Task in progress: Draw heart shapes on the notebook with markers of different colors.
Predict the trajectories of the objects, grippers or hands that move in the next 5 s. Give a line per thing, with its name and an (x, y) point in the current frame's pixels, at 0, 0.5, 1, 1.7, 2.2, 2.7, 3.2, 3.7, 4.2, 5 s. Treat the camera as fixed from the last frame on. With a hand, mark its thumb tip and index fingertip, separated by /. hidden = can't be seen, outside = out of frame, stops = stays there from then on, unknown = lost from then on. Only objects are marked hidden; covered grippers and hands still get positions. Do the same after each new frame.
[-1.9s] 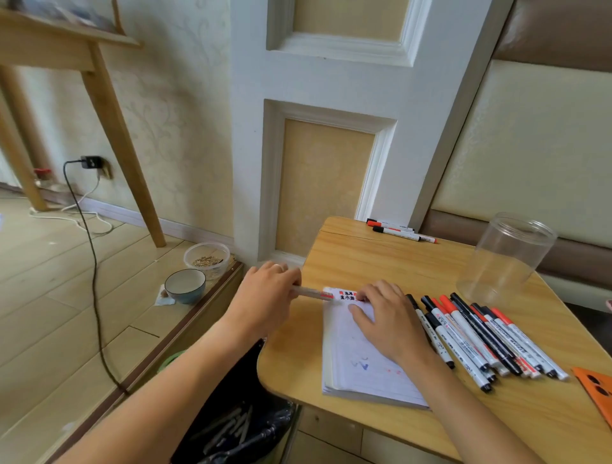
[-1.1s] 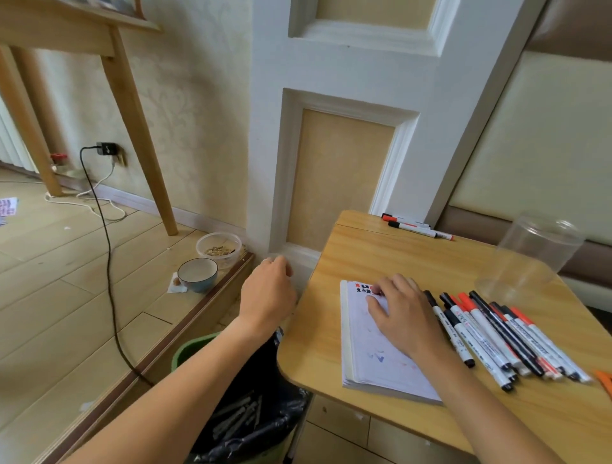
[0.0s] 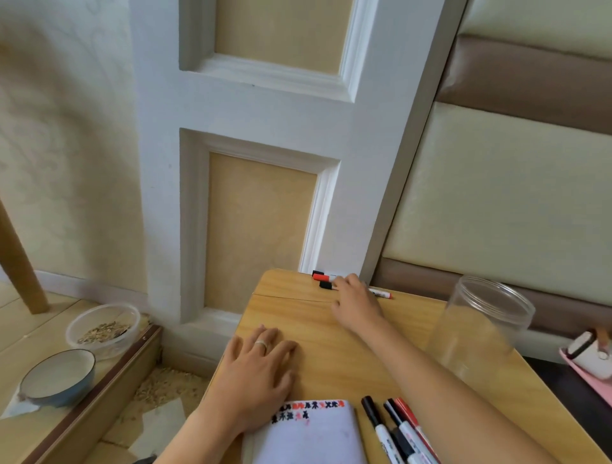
black-capped white marker: (331, 286) (331, 300) (329, 383) outside outside outside outside outside (322, 450) (352, 425)
black marker cap: (325, 285) (318, 295) (303, 355) (274, 452) (277, 435) (278, 440) (262, 406) (286, 382) (284, 394) (284, 394)
left hand: (294, 365)/(297, 335) (293, 367)/(297, 340) (276, 425)/(287, 396) (274, 463)/(285, 446) (274, 433)/(285, 437) (272, 425)/(283, 426) (267, 409)/(274, 409) (290, 379)/(291, 374) outside/(275, 388) (304, 462)/(284, 407)
right hand: (337, 298)/(334, 279) (345, 298)/(337, 291) (334, 375)/(332, 370) outside/(299, 449) (286, 459)/(286, 443) (286, 455)/(285, 440) (292, 447)/(304, 427) (291, 459)/(300, 440) (323, 430)/(310, 418) (313, 400)/(315, 404)

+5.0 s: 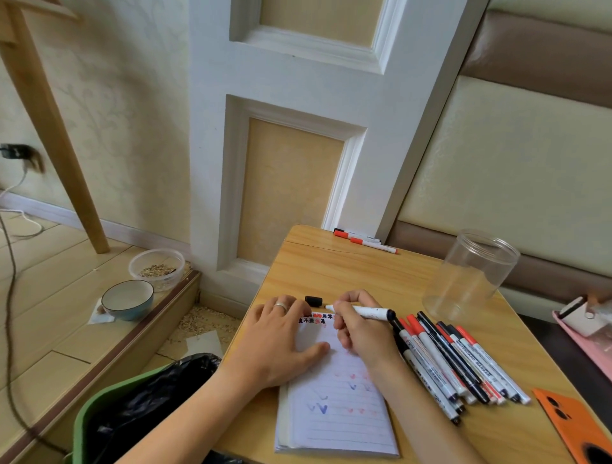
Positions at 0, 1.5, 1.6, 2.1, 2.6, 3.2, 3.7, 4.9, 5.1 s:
black-capped white marker: (364, 312) (362, 304) (362, 305) (360, 305) (361, 305) (363, 305) (365, 307) (307, 328) (311, 334)
black marker cap: (314, 301) (314, 301) (314, 301) (314, 301) (314, 301) (315, 302) (313, 305) (278, 311) (280, 315)
left hand: (328, 339)/(313, 309) (325, 342)/(323, 305) (326, 344)/(324, 305) (324, 344)/(325, 305) (327, 342)/(325, 305) (319, 302)/(316, 277) (315, 307)/(321, 302) (298, 303)/(301, 314) (300, 301)/(285, 326)
right hand: (335, 305)/(337, 307) (335, 304)/(342, 313) (334, 306)/(342, 313) (332, 306)/(341, 313) (335, 307)/(343, 313) (336, 310)/(341, 317) (335, 300)/(343, 308) (307, 323)/(308, 332) (299, 335)/(302, 336)

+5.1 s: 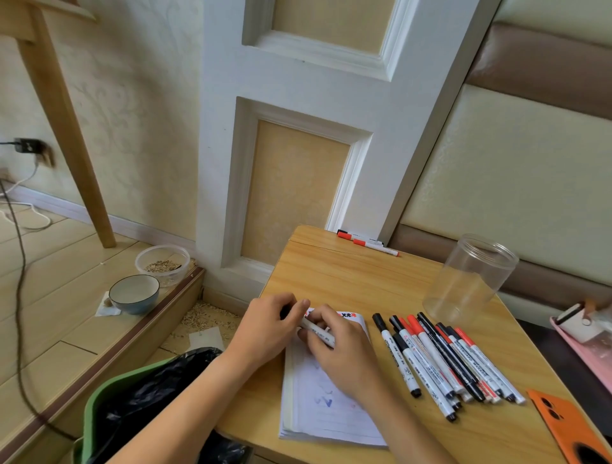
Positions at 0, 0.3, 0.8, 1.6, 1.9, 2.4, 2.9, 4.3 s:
black-capped white marker: (316, 330) (318, 329) (319, 331) (175, 358) (168, 456) hidden hidden hidden
red-capped white marker: (376, 247) (376, 247) (376, 247) (376, 247) (376, 247) (376, 247) (376, 247) (361, 259)
red marker cap: (359, 242) (359, 242) (359, 242) (359, 242) (359, 242) (359, 242) (359, 242) (349, 250)
left hand: (305, 298)/(291, 321) (304, 298)/(286, 321) (311, 320)/(306, 320) (146, 365)/(144, 358) (192, 352)/(176, 345) (305, 310)/(311, 302) (320, 299)/(322, 290) (320, 300)/(324, 291)
right hand: (303, 330)/(306, 331) (304, 327)/(310, 333) (303, 328)/(312, 330) (295, 338)/(299, 332) (297, 337)/(301, 331) (329, 319)/(318, 319) (342, 295)/(333, 297) (366, 259)/(365, 258)

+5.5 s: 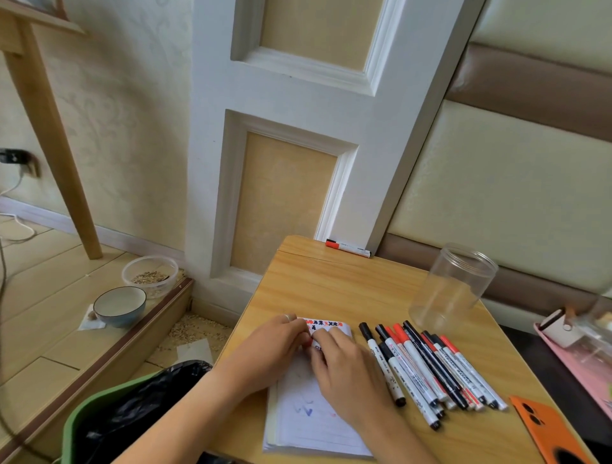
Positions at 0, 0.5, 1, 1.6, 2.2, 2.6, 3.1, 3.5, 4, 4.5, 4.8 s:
red-capped white marker: (316, 344) (321, 349) (310, 343) (319, 356) (345, 323) (355, 311) (357, 322) (350, 328) (348, 326) stops
lined notebook: (306, 394) (306, 394) (306, 394) (306, 394) (322, 396) (327, 399) (312, 403) stops
left hand: (302, 333)/(298, 345) (315, 333)/(306, 344) (305, 322)/(308, 327) (308, 301)/(308, 298) (292, 333)/(287, 309) (322, 359)/(296, 327) (316, 373)/(306, 315) (311, 370)/(301, 317) (312, 370)/(306, 317) stops
right hand: (312, 346)/(313, 348) (313, 343)/(316, 342) (304, 340)/(318, 334) (314, 359)/(324, 357) (349, 328)/(344, 317) (345, 325)/(341, 303) (326, 318)/(325, 320) (319, 324)/(328, 337) stops

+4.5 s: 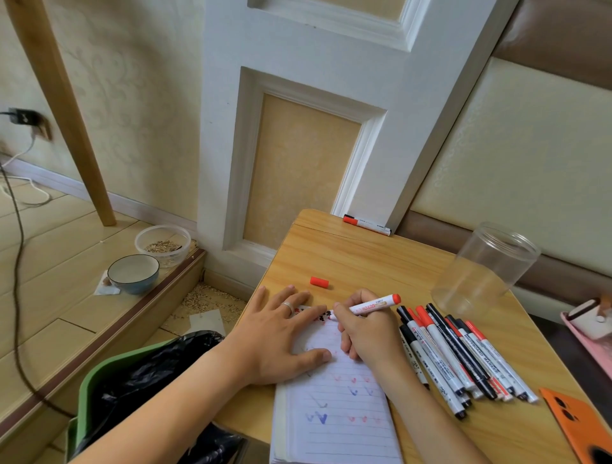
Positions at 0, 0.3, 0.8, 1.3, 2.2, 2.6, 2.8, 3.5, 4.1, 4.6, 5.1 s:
red-capped white marker: (368, 306) (367, 306) (366, 306) (367, 306) (362, 316) (366, 314) (370, 315) (365, 313) (356, 302) (335, 303) (329, 317)
red marker cap: (319, 282) (319, 282) (319, 282) (319, 282) (320, 288) (316, 295) (312, 295) (316, 307) (315, 308) (297, 294) (284, 297)
left hand: (330, 351)/(327, 299) (329, 351)/(326, 299) (329, 350)/(326, 299) (330, 352)/(327, 300) (320, 285)/(326, 281) (314, 295)/(320, 289) (313, 294)/(316, 291) (317, 309)/(328, 302) (323, 312)/(326, 304) (307, 298)/(313, 298) (313, 280)/(299, 315)
right hand: (337, 305)/(344, 317) (335, 302)/(343, 315) (333, 302)/(342, 315) (334, 305)/(345, 317) (333, 306)/(340, 320) (335, 297)/(340, 303) (337, 296)/(339, 304) (332, 298)/(336, 310) (359, 287)/(332, 303) (338, 304)/(346, 306) (310, 317)/(315, 315)

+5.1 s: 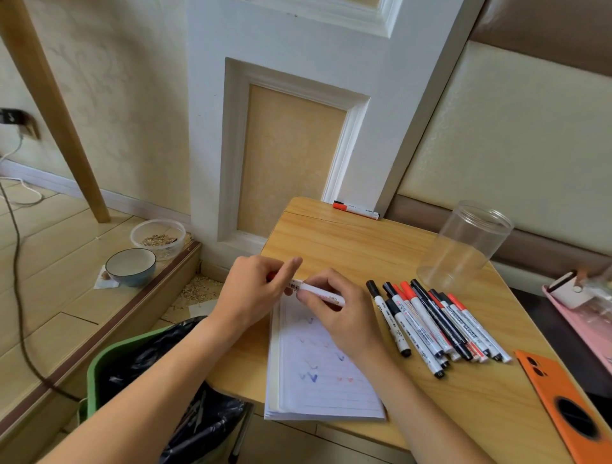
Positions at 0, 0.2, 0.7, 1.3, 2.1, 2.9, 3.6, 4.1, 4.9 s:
red-capped white marker: (317, 292) (310, 293) (298, 292) (295, 291) (182, 325) hidden hidden hidden hidden
lined notebook: (316, 356) (316, 356) (316, 356) (316, 356) (316, 356) (297, 365) (328, 335) stops
left hand: (301, 258)/(289, 291) (295, 255)/(281, 290) (295, 257)/(287, 299) (301, 254)/(291, 299) (160, 325)/(156, 323) (288, 269)/(300, 269) (317, 268)/(316, 254) (327, 251)/(317, 247) (322, 234)/(322, 222)
right hand: (299, 292)/(304, 290) (297, 290)/(304, 294) (303, 287)/(309, 304) (302, 287)/(307, 299) (287, 302)/(293, 305) (280, 317)/(293, 294) (329, 270)/(324, 273) (348, 221)/(345, 212) (350, 212)/(354, 202)

